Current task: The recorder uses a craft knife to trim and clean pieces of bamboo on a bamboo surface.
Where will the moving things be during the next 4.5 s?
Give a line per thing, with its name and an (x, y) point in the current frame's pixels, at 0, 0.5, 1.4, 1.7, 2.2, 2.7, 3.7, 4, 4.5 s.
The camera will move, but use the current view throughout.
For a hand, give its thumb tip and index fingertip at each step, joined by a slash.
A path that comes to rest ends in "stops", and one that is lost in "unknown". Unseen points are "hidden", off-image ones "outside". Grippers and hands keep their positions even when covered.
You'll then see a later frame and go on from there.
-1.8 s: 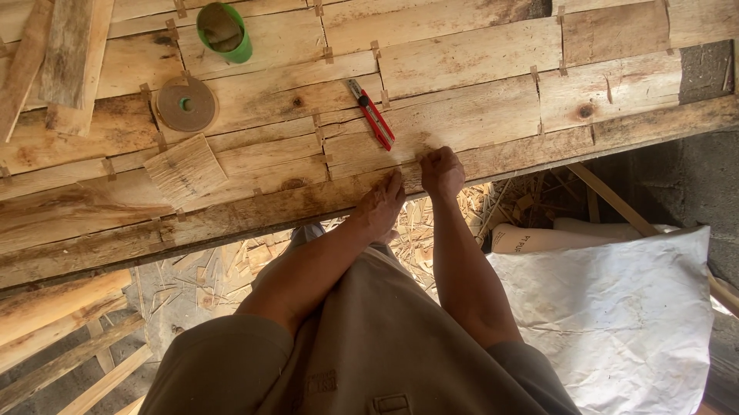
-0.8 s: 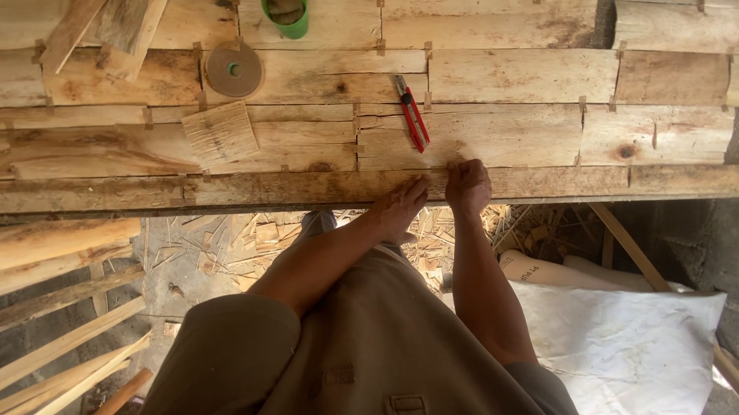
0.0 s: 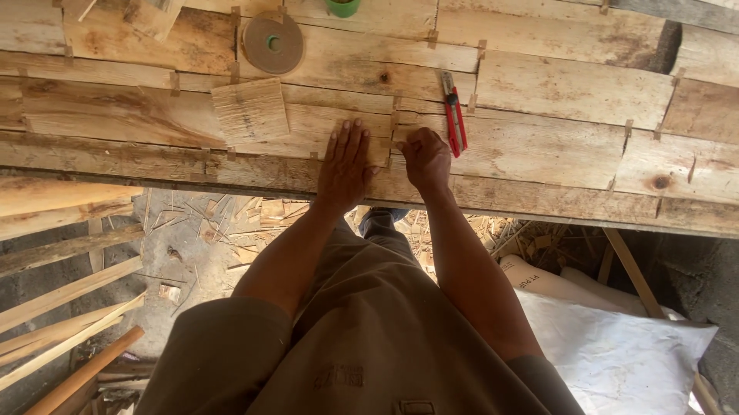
left hand: (379, 167)/(365, 129) (376, 168)/(363, 130) (380, 171)/(376, 134) (378, 170)/(383, 137) (379, 169)/(383, 136) (380, 170)/(379, 133) (378, 168)/(379, 136) (375, 168)/(372, 134) (382, 173)/(370, 138)

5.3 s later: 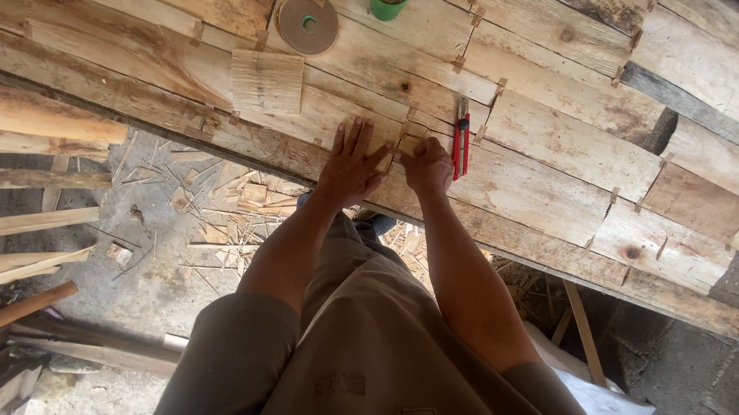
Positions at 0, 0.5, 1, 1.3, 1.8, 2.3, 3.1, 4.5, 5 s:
red craft knife: (461, 138) (461, 138) (461, 138) (461, 138) (461, 138) (461, 138) (461, 138) (467, 128) (464, 114)
small square veneer offcut: (268, 82) (268, 82) (268, 82) (261, 75) (231, 101) (198, 181) hidden hidden hidden
left hand: (384, 175)/(390, 140) (387, 179)/(392, 144) (342, 126)/(322, 91) (290, 97)/(208, 56) (252, 136)/(173, 87) (222, 182)/(148, 190) (201, 160)/(171, 158) (341, 130)/(335, 92) (342, 130)/(325, 92)
right hand: (397, 152)/(420, 155) (400, 154)/(422, 158) (401, 154)/(420, 155) (400, 154)/(417, 153) (401, 159)/(417, 153) (417, 168)/(425, 163) (440, 173)/(447, 167) (457, 146)/(474, 131) (464, 136)/(475, 117)

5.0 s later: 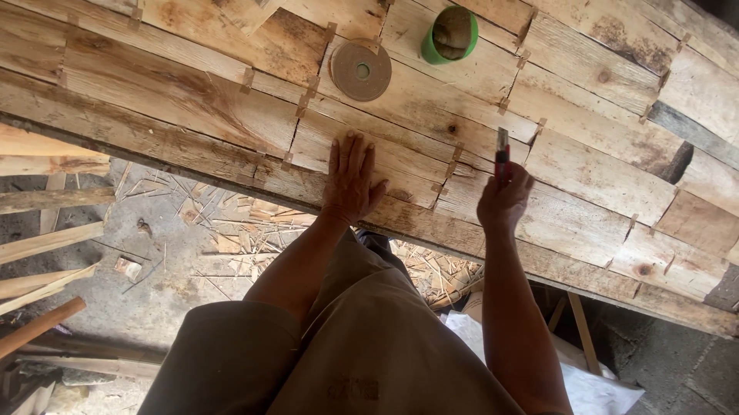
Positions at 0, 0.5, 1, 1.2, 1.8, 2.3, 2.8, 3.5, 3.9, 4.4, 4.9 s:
red craft knife: (502, 163) (377, 139) (362, 139) (361, 139) (371, 144) (386, 148) (406, 155) (465, 175) (402, 141) (380, 127) (468, 131)
right hand: (499, 181)/(512, 166) (400, 155)/(380, 130) (388, 158)/(369, 130) (384, 162)/(368, 130) (390, 168)/(378, 135) (408, 179)/(394, 142) (429, 174)/(412, 148) (485, 182)/(467, 168) (395, 149)/(402, 150) (380, 136)/(388, 134) (453, 126)/(452, 123)

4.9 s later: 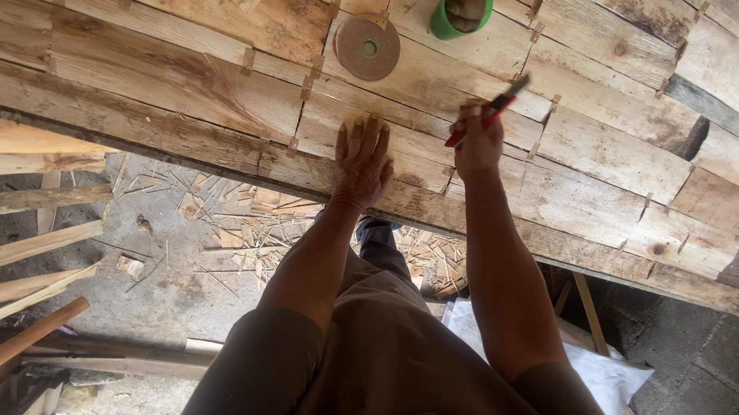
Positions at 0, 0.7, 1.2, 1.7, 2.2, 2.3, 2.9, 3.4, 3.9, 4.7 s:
red craft knife: (490, 111) (430, 110) (550, 207) (516, 299) (499, 302) (497, 305) (506, 302) (498, 305) (516, 306) (582, 297)
roll of brown paper tape: (368, 47) (368, 47) (368, 47) (368, 47) (368, 47) (368, 47) (368, 47) (379, 51) (505, 126) (615, 160)
left hand: (390, 163)/(382, 125) (389, 163)/(384, 122) (392, 162)/(389, 122) (408, 163)/(403, 121) (412, 160)/(402, 116) (411, 158)/(399, 113) (405, 89)/(381, 34) (402, 87)/(402, 29) (498, 157)/(529, 114) (588, 191)/(619, 156)
right hand: (472, 106)/(471, 104) (414, 110)/(420, 120) (520, 188)/(539, 180) (508, 285)/(506, 285) (496, 293)/(487, 293) (491, 294)/(483, 296) (492, 285)/(489, 295) (484, 291)/(482, 298) (503, 291)/(499, 300) (572, 288)/(578, 295)

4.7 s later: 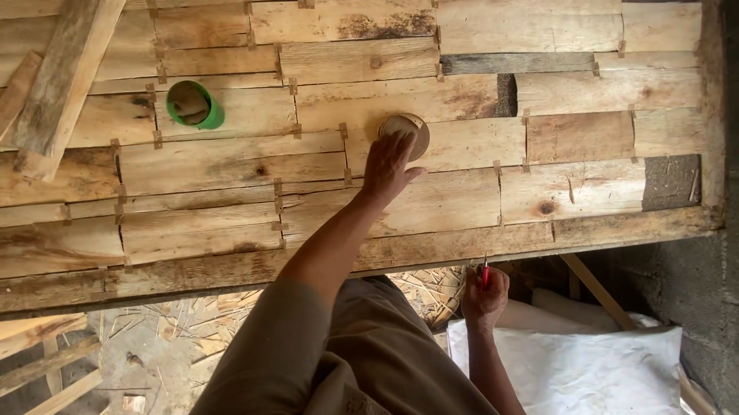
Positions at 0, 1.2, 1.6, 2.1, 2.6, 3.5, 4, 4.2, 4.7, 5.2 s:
red craft knife: (485, 277) (408, 157) (419, 168) (442, 197) (335, 144) (284, 133) (289, 134) (294, 136) (309, 133) (328, 129)
roll of brown paper tape: (404, 137) (408, 129) (420, 140) (442, 173) (436, 179) stops
left hand: (421, 172)/(413, 131) (297, 155)/(276, 135) (295, 157)/(280, 137) (291, 156)/(276, 137) (282, 163)/(255, 142) (282, 164)/(256, 147) stops
right hand: (471, 271)/(481, 275) (408, 158)/(410, 130) (419, 164)/(427, 147) (434, 208)/(449, 175) (338, 149)/(333, 136) (293, 130)/(287, 129) (301, 132)/(294, 131) (305, 134)/(298, 131) (321, 131)/(311, 130) (337, 124)/(327, 123)

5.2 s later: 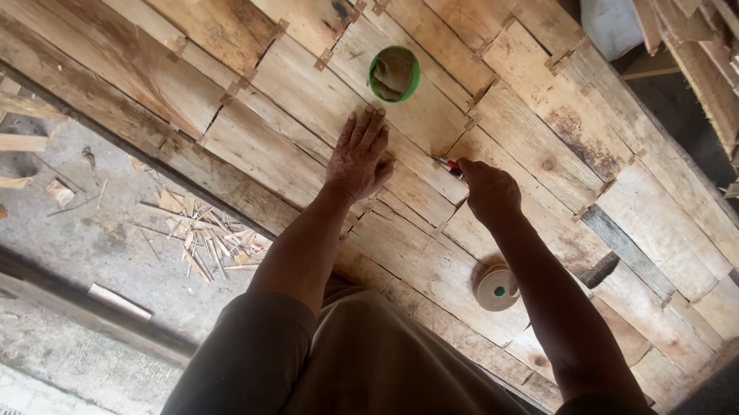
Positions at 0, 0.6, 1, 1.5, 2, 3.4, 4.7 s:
red craft knife: (457, 169) (449, 150) (442, 153) (455, 181) (427, 262) (420, 288) (472, 341)
green cup with sponge: (394, 74) (394, 74) (394, 74) (394, 74) (394, 74) (526, 174) (522, 154)
left hand: (393, 160)/(383, 123) (395, 161)/(396, 124) (395, 160)/(392, 130) (394, 155)/(397, 126) (395, 150)/(380, 114) (519, 197)/(562, 151) (515, 266)/(509, 263)
right hand: (468, 175)/(461, 166) (453, 159)/(446, 141) (451, 162)/(437, 145) (453, 190)/(456, 177) (423, 266)/(429, 259) (409, 292)/(429, 285) (462, 342)/(477, 337)

